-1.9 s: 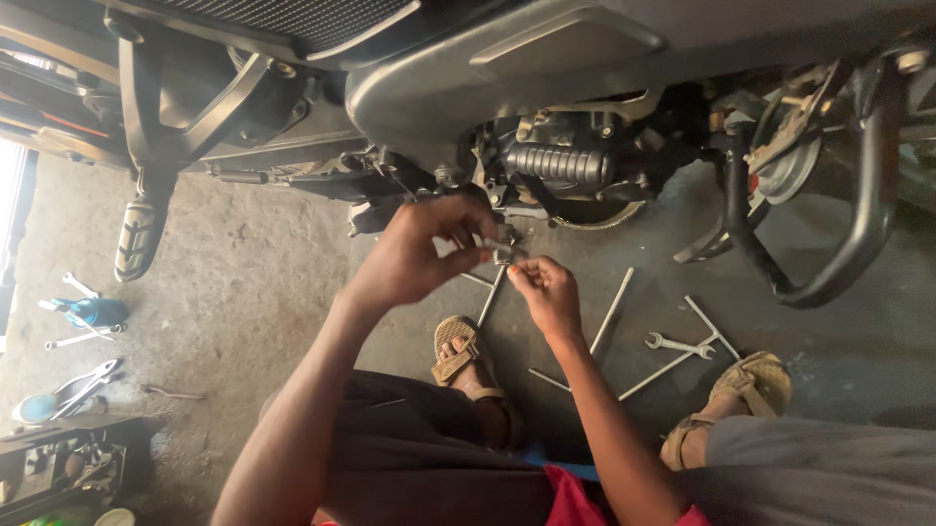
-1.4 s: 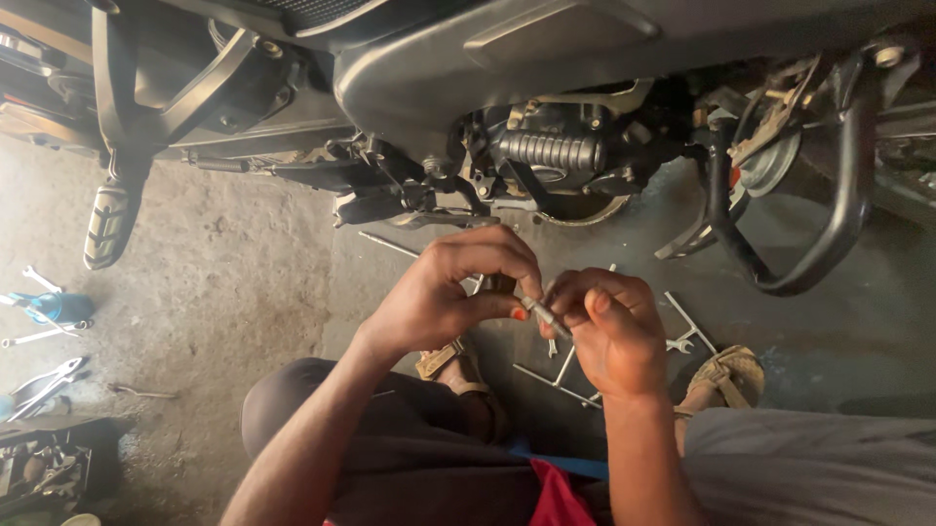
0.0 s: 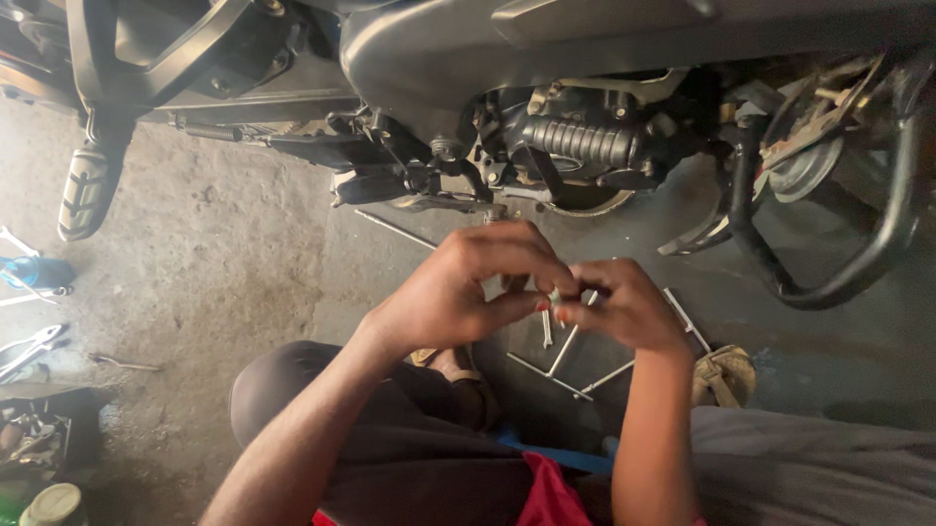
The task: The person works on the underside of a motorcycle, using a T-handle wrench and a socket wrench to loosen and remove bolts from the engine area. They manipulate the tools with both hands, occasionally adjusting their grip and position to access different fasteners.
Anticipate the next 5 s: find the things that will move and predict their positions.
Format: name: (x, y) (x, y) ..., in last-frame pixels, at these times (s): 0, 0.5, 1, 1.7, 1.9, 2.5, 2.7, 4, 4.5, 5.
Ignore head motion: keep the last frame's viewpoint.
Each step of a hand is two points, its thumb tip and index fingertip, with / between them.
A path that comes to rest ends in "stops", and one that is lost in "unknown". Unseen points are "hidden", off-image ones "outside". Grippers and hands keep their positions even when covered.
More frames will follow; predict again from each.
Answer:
black footrest arm with ribbed rubber peg: (556, 148) (556, 148) (565, 150) (559, 159) (561, 162) (561, 158) (554, 163) (522, 344) (587, 388) (533, 305)
left hand: (543, 312)/(565, 293) (497, 218)/(508, 211) (497, 188)/(493, 194) (472, 182)/(482, 186) (487, 170)/(489, 174) (493, 158)/(501, 172) (492, 166)/(502, 170) (556, 247)/(566, 232) (517, 254)/(570, 224) (492, 235)/(504, 214)
right hand: (566, 315)/(566, 306) (548, 284)/(559, 290) (582, 219)/(584, 217) (539, 181)/(530, 179) (541, 182)/(530, 183) (535, 171)/(534, 188) (535, 161)/(534, 178) (461, 392)/(499, 383) (629, 403)/(601, 378) (526, 310)/(534, 295)

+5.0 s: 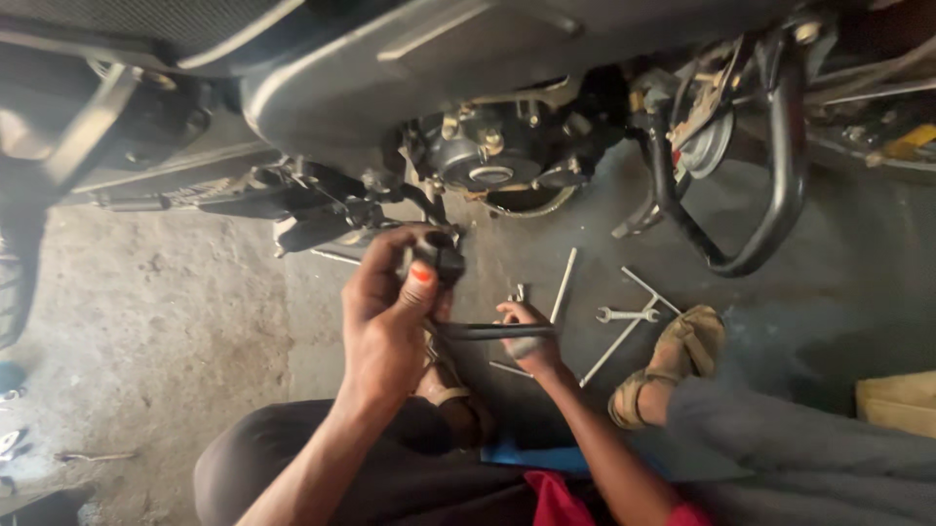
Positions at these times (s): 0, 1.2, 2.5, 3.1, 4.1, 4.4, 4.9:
small metal bolt: (521, 294) (501, 248) (507, 311) (506, 312) (501, 304) (500, 302) hidden
black footrest arm with ribbed rubber peg: (468, 330) (459, 357) (474, 353) (472, 349) stops
left hand: (428, 263)/(438, 239) (429, 261)/(457, 263) (471, 283)/(474, 280) (479, 289)/(476, 281) (486, 291)/(475, 279) (485, 289)/(476, 278) (480, 284)/(472, 277)
right hand: (495, 319)/(500, 303) (514, 257)/(520, 246) (517, 306)/(500, 321) (518, 301)/(494, 320) (510, 306)/(494, 315) (520, 279)/(495, 329) (517, 292)/(493, 317)

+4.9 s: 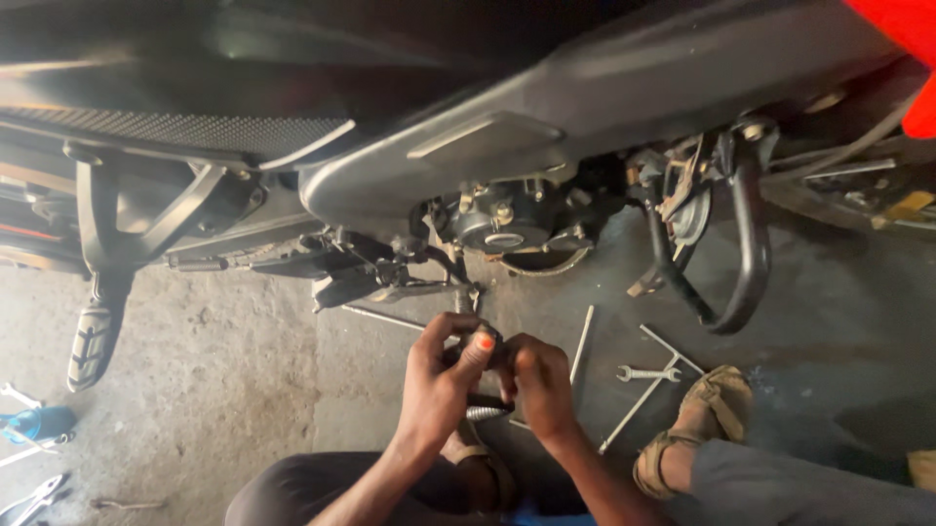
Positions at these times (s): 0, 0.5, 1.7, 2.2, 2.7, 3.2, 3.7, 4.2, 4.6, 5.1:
black footrest arm with ribbed rubber peg: (481, 396) (483, 395) (481, 397) (479, 395) (471, 388) (474, 395) (483, 395) (481, 413) (481, 415) (487, 424)
left hand: (492, 339)/(486, 331) (496, 340)/(487, 333) (493, 339)/(487, 334) (484, 342)/(483, 338) (474, 335)/(473, 333) (486, 339)/(484, 335) (498, 341)/(494, 334) (507, 342)/(495, 337) stops
right hand: (526, 346)/(505, 370) (516, 352)/(501, 372) (519, 347)/(502, 366) (522, 331)/(507, 374) (509, 332)/(506, 372) (515, 329)/(510, 378) (530, 332)/(517, 377) (530, 344)/(508, 368) (536, 332)/(521, 372) (550, 330)/(527, 350)

